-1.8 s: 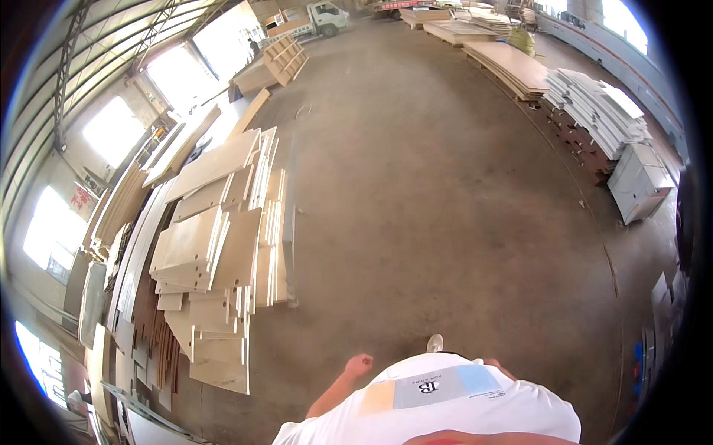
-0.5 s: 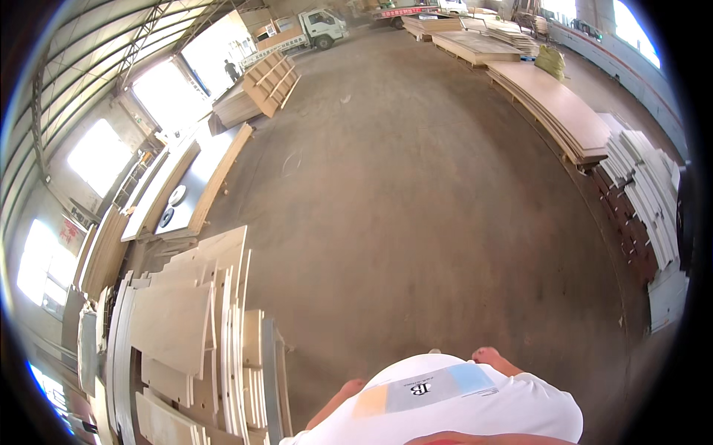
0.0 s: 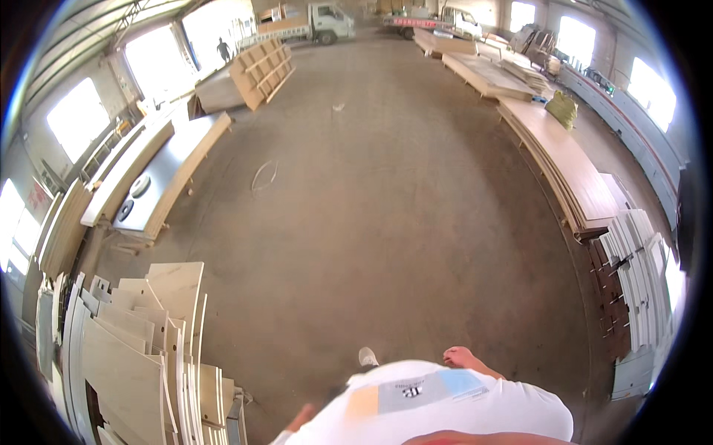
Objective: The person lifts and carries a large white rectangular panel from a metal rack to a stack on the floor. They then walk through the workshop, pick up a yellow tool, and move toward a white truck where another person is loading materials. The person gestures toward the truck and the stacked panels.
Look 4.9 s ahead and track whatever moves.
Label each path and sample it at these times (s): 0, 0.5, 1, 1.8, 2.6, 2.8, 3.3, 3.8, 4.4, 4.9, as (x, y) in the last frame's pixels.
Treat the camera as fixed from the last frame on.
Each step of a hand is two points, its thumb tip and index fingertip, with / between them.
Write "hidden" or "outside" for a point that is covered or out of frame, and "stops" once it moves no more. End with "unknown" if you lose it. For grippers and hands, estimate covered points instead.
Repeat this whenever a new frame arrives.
left hand: (323, 406)/(322, 406) (326, 251)/(325, 254) (328, 233)/(329, 237) (329, 130)/(329, 132) (334, 89)/(334, 92) (340, 76)/(340, 78) (339, 85)/(339, 87) (338, 65)/(338, 67) (340, 64)/(339, 65) (338, 58)/(338, 59)
right hand: (446, 354)/(443, 358) (423, 285)/(424, 286) (409, 165)/(409, 167) (386, 135)/(387, 137) (378, 90)/(378, 92) (378, 89)/(377, 91) (376, 68)/(376, 69) (370, 62)/(370, 64) (369, 58)/(369, 59) (363, 50)/(363, 52)

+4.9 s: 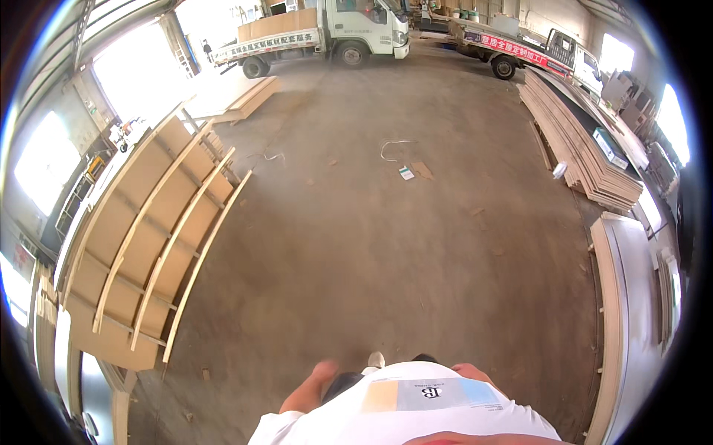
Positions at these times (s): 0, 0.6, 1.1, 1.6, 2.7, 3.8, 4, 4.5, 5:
left hand: (336, 370)/(335, 368) (378, 254)/(378, 253) (388, 196)/(386, 201) (412, 114)/(411, 117) (410, 69)/(410, 71) (415, 49)/(415, 52) (412, 49)/(411, 51) (408, 67)/(410, 68) (369, 58)/(369, 60)
right hand: (451, 376)/(449, 373) (478, 236)/(478, 237) (472, 171)/(474, 175) (467, 146)/(467, 148) (452, 91)/(452, 93) (446, 62)/(446, 63) (440, 59)/(440, 61) (414, 50)/(415, 50) (386, 49)/(386, 50)

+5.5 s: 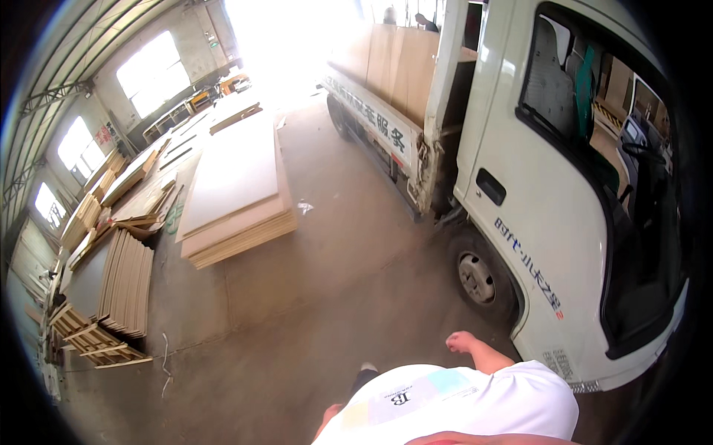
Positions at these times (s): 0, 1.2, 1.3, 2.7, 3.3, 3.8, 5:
left hand: (347, 407)/(347, 406) (299, 224)/(300, 228) (298, 222)/(299, 226) (277, 144)/(277, 147) (270, 111)/(271, 114) (275, 104)/(275, 106) (290, 86)/(289, 87)
right hand: (452, 349)/(452, 348) (342, 144)/(343, 147) (340, 141)/(341, 143) (297, 84)/(298, 85) (299, 67)/(300, 67) (303, 53)/(303, 53) (312, 52)/(313, 50)

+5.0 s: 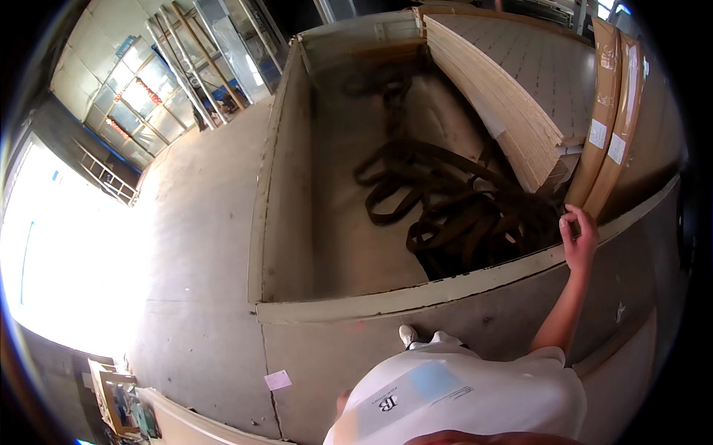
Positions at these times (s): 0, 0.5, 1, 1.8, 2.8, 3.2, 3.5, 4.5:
left hand: (356, 394)/(358, 397) (234, 310)/(240, 308) (277, 325)/(274, 322) (297, 329)/(293, 327) (294, 332)/(298, 322) (315, 303)/(313, 286) (332, 246)/(347, 213) (460, 264)/(459, 235)
right hand: (566, 219)/(570, 206) (472, 256)/(478, 244) (426, 249)/(431, 245) (437, 248)/(438, 250) (409, 283)/(417, 280) (358, 435)/(368, 432) outside outside

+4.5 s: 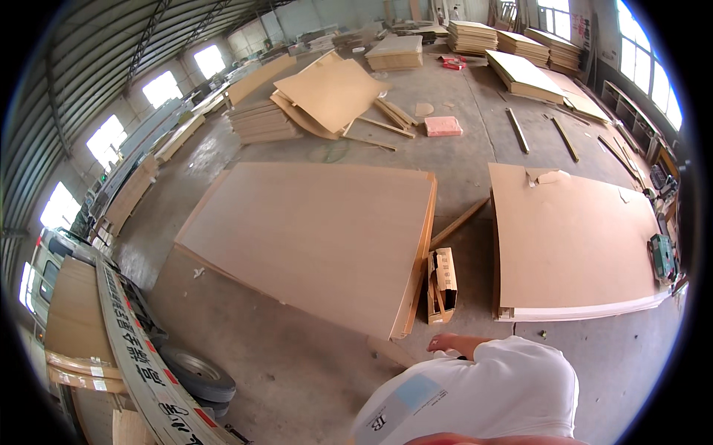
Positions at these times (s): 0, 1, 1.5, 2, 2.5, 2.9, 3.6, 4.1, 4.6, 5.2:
right hand: (432, 349)/(430, 349) (435, 349)/(435, 345) (448, 350)/(437, 347) (444, 353)/(434, 352) (394, 353)/(384, 347) (310, 414)/(278, 409) (458, 360)/(451, 358) (444, 358)/(443, 355) (446, 359)/(445, 357) (449, 353)/(443, 348)

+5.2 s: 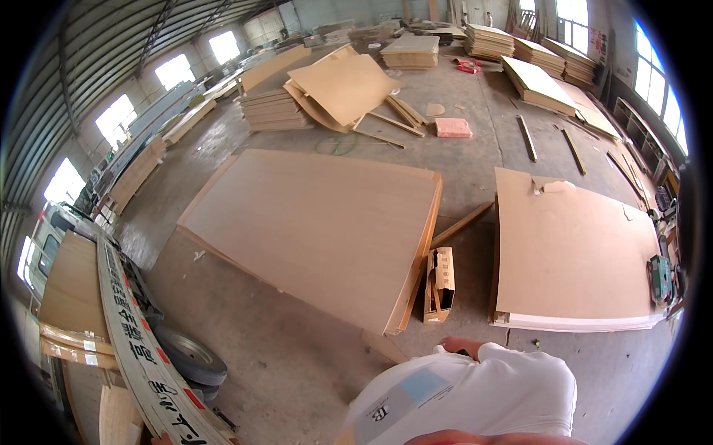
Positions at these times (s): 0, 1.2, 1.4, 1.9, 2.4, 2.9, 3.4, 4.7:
right hand: (439, 353)/(433, 348) (495, 156)/(517, 107) (489, 178)/(506, 129) (434, 259)/(427, 237) (444, 359)/(444, 358) (435, 355)/(434, 356) (436, 358)/(435, 358) (418, 323)/(411, 316)

